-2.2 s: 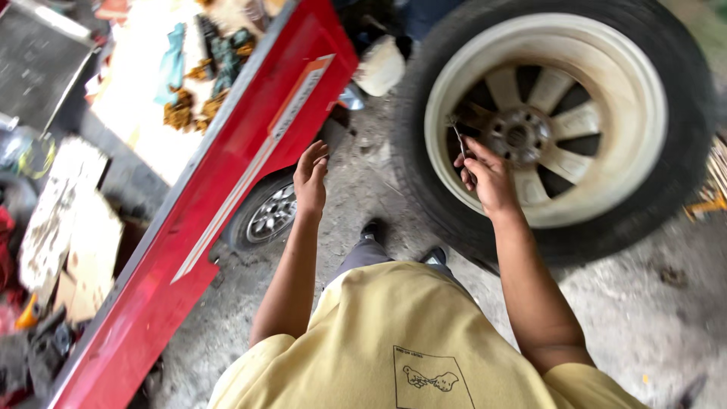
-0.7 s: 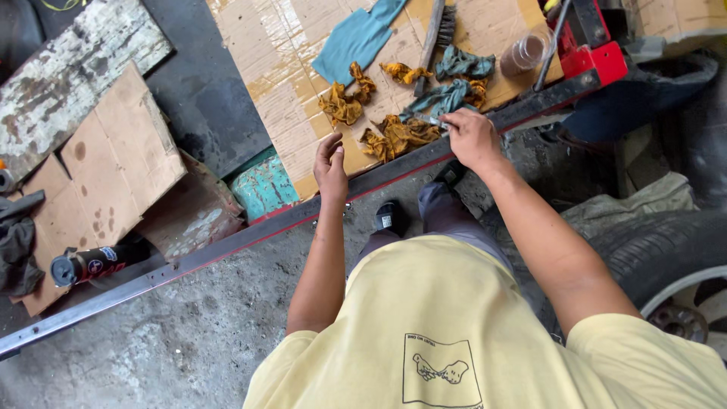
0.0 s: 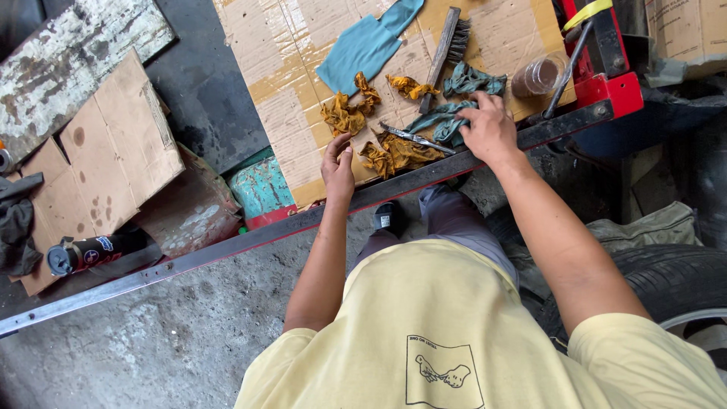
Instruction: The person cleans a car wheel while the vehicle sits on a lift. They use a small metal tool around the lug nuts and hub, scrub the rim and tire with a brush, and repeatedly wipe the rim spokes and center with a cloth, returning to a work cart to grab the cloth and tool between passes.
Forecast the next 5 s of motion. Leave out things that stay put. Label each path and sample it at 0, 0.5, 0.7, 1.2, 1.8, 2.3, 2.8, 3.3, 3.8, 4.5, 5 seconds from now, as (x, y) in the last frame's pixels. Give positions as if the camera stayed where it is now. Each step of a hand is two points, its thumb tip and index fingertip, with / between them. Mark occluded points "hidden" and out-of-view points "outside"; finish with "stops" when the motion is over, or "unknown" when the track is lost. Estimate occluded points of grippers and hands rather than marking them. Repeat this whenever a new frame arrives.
crumpled teal cloth: (445, 119) (491, 71) (526, 55) (491, 104) (494, 114) (511, 114) (579, 212) (640, 355) (626, 348) (588, 287) (580, 284)
left hand: (350, 143)/(349, 128) (351, 141)/(351, 125) (354, 137)/(355, 120) (355, 139)/(358, 122) (356, 143)/(360, 127) (360, 146)/(369, 135) (423, 161)/(435, 150) (521, 221)/(537, 208) (572, 290)/(593, 265) (584, 295)/(614, 262) (582, 296)/(612, 264)
right hand: (461, 129)/(458, 117) (527, 59)/(533, 74) (571, 40)/(571, 63) (501, 97)/(513, 70) (504, 100)/(502, 91) (541, 106)/(538, 93) (616, 210)/(596, 197) (643, 354)/(648, 349) (636, 342)/(629, 339) (573, 288)/(591, 278) (564, 287)/(578, 271)

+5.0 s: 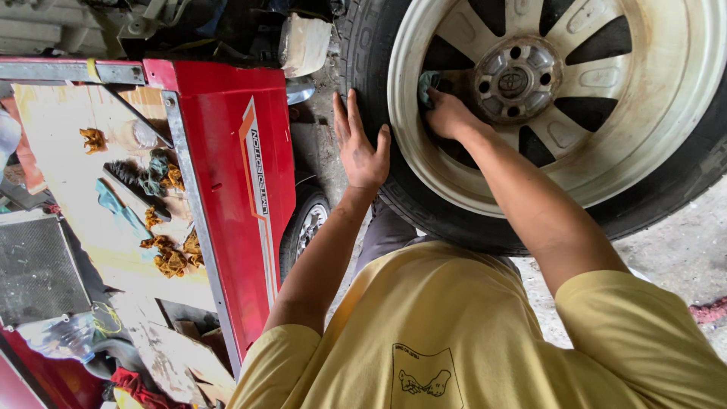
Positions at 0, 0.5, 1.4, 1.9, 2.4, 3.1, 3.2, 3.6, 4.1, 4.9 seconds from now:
crumpled teal cloth: (428, 89) (428, 111) (476, 91) (483, 91) (452, 64) (431, 98) (433, 84) (428, 107) (426, 92) (456, 69)
right hand: (424, 109)/(420, 80) (439, 130)/(429, 112) (488, 73)/(474, 71) (477, 95)/(483, 80) (444, 73)/(444, 71) (423, 109)/(426, 109) (419, 92)/(417, 85) (421, 129)/(425, 134) (416, 102)/(400, 110) (441, 91)/(445, 77)

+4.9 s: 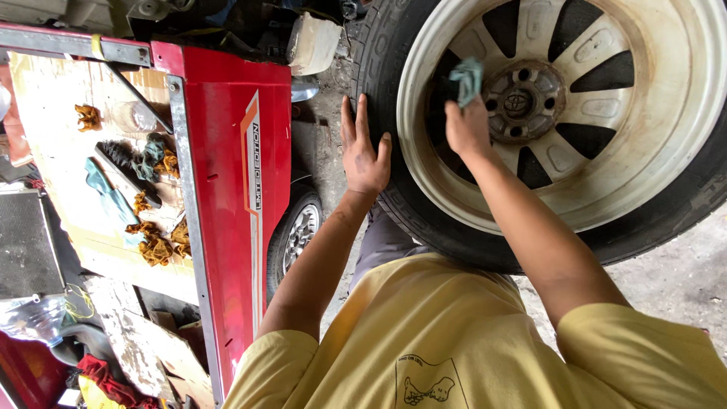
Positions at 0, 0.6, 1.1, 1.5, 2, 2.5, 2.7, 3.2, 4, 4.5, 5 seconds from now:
small metal-handled brush: (179, 219) (179, 219) (179, 219) (179, 219) (179, 219) (179, 219) (179, 219) (179, 219) (153, 194) (161, 190) (138, 70)
crumpled teal cloth: (466, 81) (442, 98) (436, 112) (435, 113) (484, 110) (384, 70) (267, 121) (151, 145) (148, 161) stops
left hand: (386, 137)/(360, 96) (388, 139)/(361, 98) (386, 139)/(358, 98) (385, 131)/(358, 91) (352, 124)/(347, 101) (230, 172)/(230, 155) (191, 202)/(188, 187) (147, 236)/(145, 224) (170, 252)/(168, 243) (175, 252)/(172, 242) (152, 212)/(151, 201)
right hand: (450, 101)/(455, 88) (435, 103)/(431, 92) (428, 121)/(422, 125) (431, 125)/(434, 137) (503, 93)/(495, 85) (399, 52)/(386, 39) (271, 98)/(261, 91) (163, 127)/(161, 104) (173, 173)/(172, 169) (180, 182)/(179, 179) (169, 46)/(165, 41)

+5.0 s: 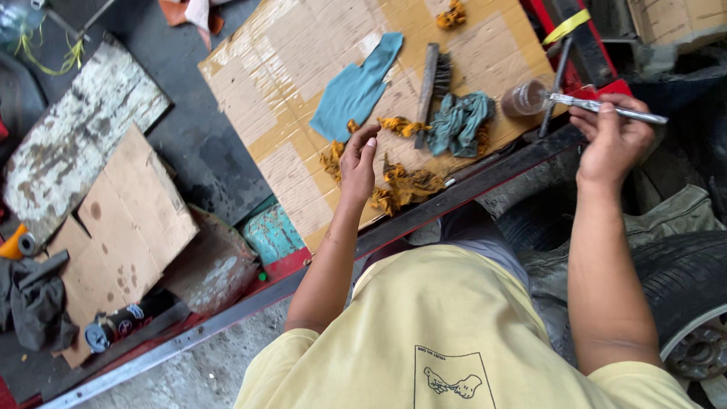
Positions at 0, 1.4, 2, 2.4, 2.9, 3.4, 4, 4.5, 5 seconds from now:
small metal-handled brush: (602, 108) (627, 148) (692, 343) outside (679, 400) (662, 336) (616, 298) (607, 288) (597, 292)
left hand: (372, 141)/(376, 129) (423, 147)/(429, 132) (531, 206)/(542, 196) (607, 286)/(617, 278) (606, 292)/(615, 281) (618, 303)/(638, 264) (610, 297)/(626, 264) (622, 302)/(626, 266) (623, 304)/(628, 269)
right hand: (602, 102)/(605, 97) (638, 142)/(640, 144) (682, 336)/(688, 334) outside (657, 402)/(679, 380) (639, 338)/(648, 325) (600, 290)/(607, 274) (588, 290)/(599, 275) (588, 291)/(595, 275)

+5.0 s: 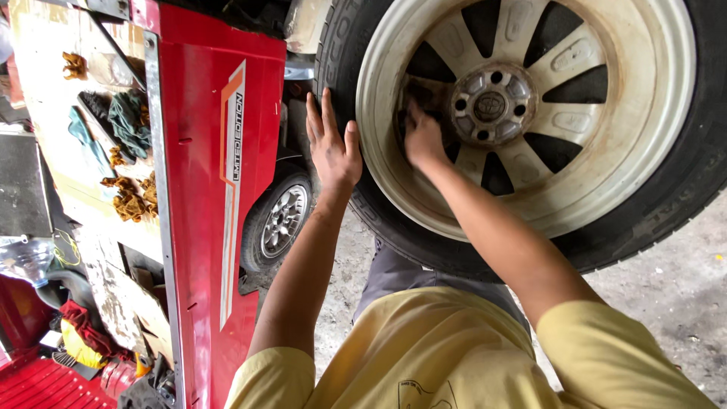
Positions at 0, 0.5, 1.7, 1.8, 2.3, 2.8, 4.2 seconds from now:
right hand: (409, 117)/(411, 96) (407, 123)/(405, 96) (421, 129)/(411, 100) (421, 124)/(412, 93) (425, 138)/(415, 102) (428, 145)/(417, 109) (420, 151)/(413, 124)

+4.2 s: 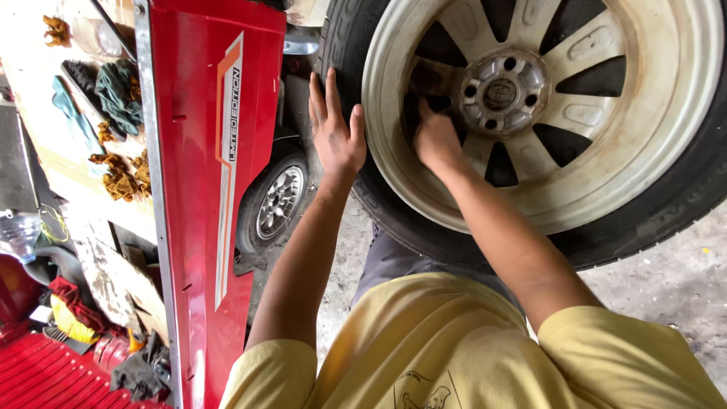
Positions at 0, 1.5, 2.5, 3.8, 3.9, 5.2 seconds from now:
left hand: (359, 106)/(328, 72) (359, 107)/(327, 73) (355, 106)/(323, 72) (365, 100)/(331, 66) (366, 99)/(331, 65) (372, 98)/(335, 62)
right hand: (428, 135)/(422, 106) (423, 114)/(418, 85) (420, 112)/(416, 84) (469, 84)/(450, 68) (469, 84)/(450, 68) (473, 88)/(457, 69)

